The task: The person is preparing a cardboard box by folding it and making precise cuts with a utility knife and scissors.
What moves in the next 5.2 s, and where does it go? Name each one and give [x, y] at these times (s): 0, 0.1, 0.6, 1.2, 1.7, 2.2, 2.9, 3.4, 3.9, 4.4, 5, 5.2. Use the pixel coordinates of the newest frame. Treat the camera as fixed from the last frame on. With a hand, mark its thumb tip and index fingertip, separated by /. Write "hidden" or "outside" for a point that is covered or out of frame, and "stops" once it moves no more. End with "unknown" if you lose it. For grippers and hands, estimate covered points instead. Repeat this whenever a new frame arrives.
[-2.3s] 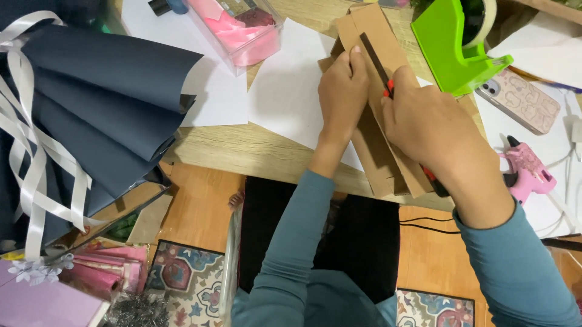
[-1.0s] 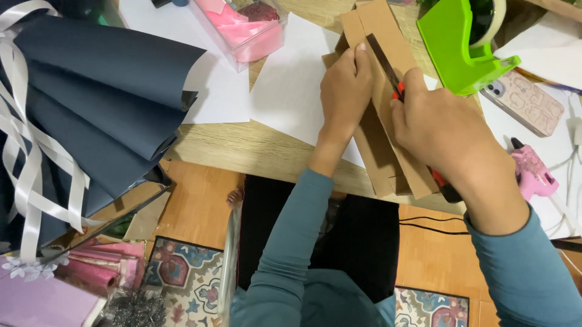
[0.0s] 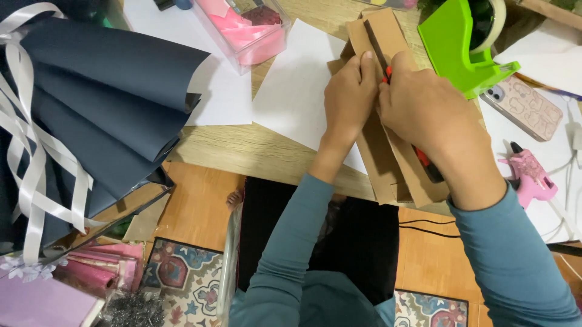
red and black utility knife: [402, 102] [404, 105] [419, 143] [403, 108] [417, 128] [424, 147] [415, 128] [431, 163] [425, 146] [423, 150] [433, 166] [433, 163]
left hand: [369, 57]/[369, 84] [368, 56]/[368, 86] [367, 57]/[368, 85] [368, 62]/[368, 89] [375, 75]/[379, 101] [380, 76]/[381, 104] [380, 75]/[377, 106] [378, 72]/[381, 93] [383, 73]/[383, 98] [380, 71]/[379, 99] [387, 73]/[385, 103] [387, 74]/[385, 103]
right hand: [389, 84]/[407, 87] [391, 90]/[410, 92] [405, 123]/[426, 122] [391, 91]/[409, 93] [403, 112]/[422, 110] [410, 130]/[430, 132] [404, 111]/[420, 111] [419, 146]/[438, 144] [408, 128]/[430, 128] [411, 130]/[431, 131] [421, 147]/[440, 148] [418, 144]/[439, 145]

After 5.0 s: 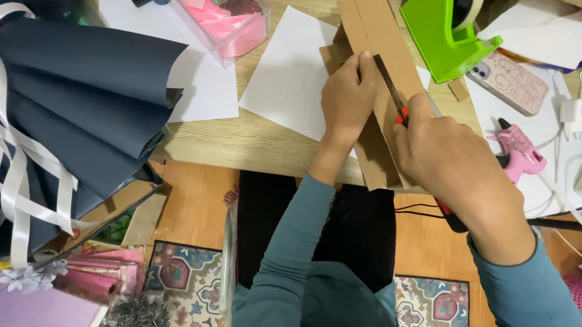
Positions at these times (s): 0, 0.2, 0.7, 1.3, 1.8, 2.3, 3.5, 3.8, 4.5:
red and black utility knife: [418, 144] [418, 141] [413, 129] [428, 154] [422, 147] [423, 141] [429, 158] [430, 169] [430, 150]
left hand: [366, 58]/[367, 89] [367, 60]/[368, 89] [365, 68]/[368, 100] [374, 69]/[375, 100] [377, 71]/[378, 101] [378, 88]/[379, 119] [378, 85]/[376, 114] [376, 86]/[374, 116] [374, 83]/[375, 106]
right hand: [404, 127]/[423, 126] [402, 124]/[422, 123] [401, 115]/[417, 111] [414, 135]/[437, 136] [406, 127]/[428, 128] [412, 128]/[430, 126] [412, 142]/[434, 137] [418, 151]/[439, 153] [422, 135]/[444, 132]

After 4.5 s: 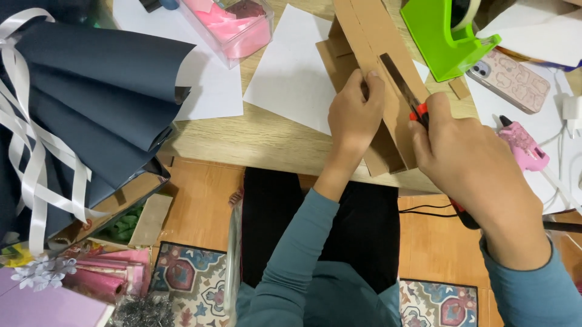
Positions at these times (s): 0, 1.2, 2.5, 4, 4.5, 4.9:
brown cardboard box: [376, 77] [376, 77] [380, 80] [383, 82] [386, 82] [392, 83]
red and black utility knife: [429, 141] [420, 130] [439, 169] [445, 208] [453, 234] [461, 239]
left hand: [374, 77]/[376, 100] [371, 77]/[373, 102] [372, 79]/[378, 102] [372, 79]/[377, 103] [373, 82]/[378, 105] [386, 103]/[389, 129]
right hand: [421, 126]/[442, 123] [405, 117]/[422, 111] [425, 153]/[441, 141] [433, 192]/[451, 186] [437, 218]/[461, 216] [448, 223]/[469, 227]

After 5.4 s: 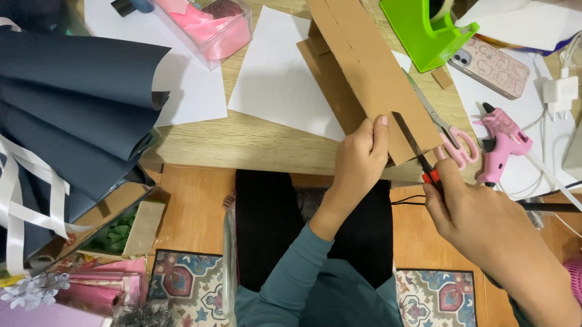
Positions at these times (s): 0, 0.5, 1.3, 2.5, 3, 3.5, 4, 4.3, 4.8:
brown cardboard box: [366, 73] [360, 73] [357, 75] [360, 76] [359, 75] [358, 75] [353, 75] stops
red and black utility knife: [446, 200] [446, 201] [449, 197] [448, 218] [443, 219] [445, 223] [439, 221] [435, 217] [434, 211]
left hand: [386, 123]/[385, 140] [380, 121]/[384, 135] [376, 125]/[378, 140] [381, 131]/[382, 158] [379, 135]/[384, 151] [377, 136]/[380, 156] [378, 136]/[381, 151] [377, 139]/[380, 156] [377, 140]/[378, 160]
right hand: [435, 189]/[447, 169] [437, 192]/[446, 171] [432, 187]/[442, 168] [440, 208]/[452, 203] [436, 216]/[447, 203] [434, 218]/[449, 206] [432, 213]/[447, 203] [428, 210]/[442, 198] [424, 204]/[438, 197]

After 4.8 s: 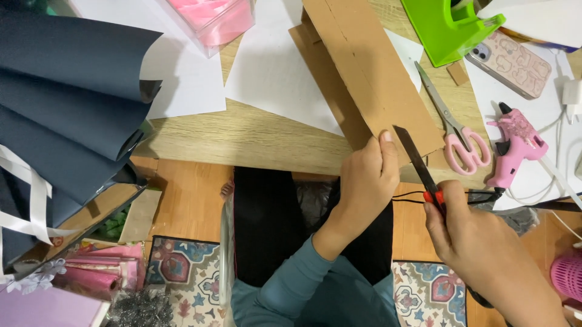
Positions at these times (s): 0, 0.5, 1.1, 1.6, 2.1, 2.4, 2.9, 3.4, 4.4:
brown cardboard box: [362, 66] [362, 67] [359, 70] [361, 67] [371, 67] [373, 68] [378, 71] [374, 68] [355, 66]
red and black utility knife: [443, 216] [442, 212] [450, 201] [473, 181] [454, 199] [457, 207] [460, 218] [440, 200] [437, 195]
left hand: [389, 140]/[388, 161] [389, 139]/[388, 162] [391, 136]/[389, 141] [393, 127]/[394, 115] [399, 127]/[397, 128] [399, 125]/[395, 130] [396, 118]/[398, 127] [387, 116]/[389, 129] [383, 108]/[374, 134]
right hand: [433, 208]/[449, 201] [432, 203]/[446, 194] [441, 203]/[443, 193] [462, 173]/[480, 154] [438, 177]/[453, 174] [440, 178]/[462, 180] [444, 182]/[460, 187] [421, 172]/[443, 174] [425, 170]/[431, 191]

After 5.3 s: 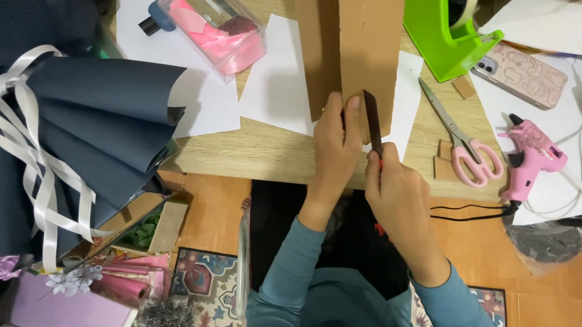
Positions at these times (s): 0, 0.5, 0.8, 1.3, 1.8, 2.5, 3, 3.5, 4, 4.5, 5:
brown cardboard box: [350, 50] [362, 49] [364, 50] [361, 50] [362, 48] [335, 40] [309, 89] [298, 112] [299, 116] stops
red and black utility knife: [381, 174] [388, 174] [392, 177] [390, 191] [390, 209] [459, 196] [452, 131] [456, 138] stops
left hand: [355, 98]/[359, 116] [362, 92]/[362, 115] [363, 91]/[364, 114] [363, 90]/[363, 115] [361, 86]/[364, 112] [336, 80]/[330, 90] [285, 121]/[279, 119] [272, 158]/[266, 158] [276, 154]/[268, 160] [276, 154]/[269, 143] [278, 150]/[265, 155]
right hand: [375, 153]/[378, 165] [381, 152]/[386, 166] [384, 156]/[390, 171] [383, 169]/[388, 184] [382, 184]/[388, 197] [455, 186]/[467, 176] [437, 123]/[454, 115] [381, 121]/[382, 98] [338, 124]/[347, 131] [333, 119]/[345, 126] [336, 117]/[354, 132]

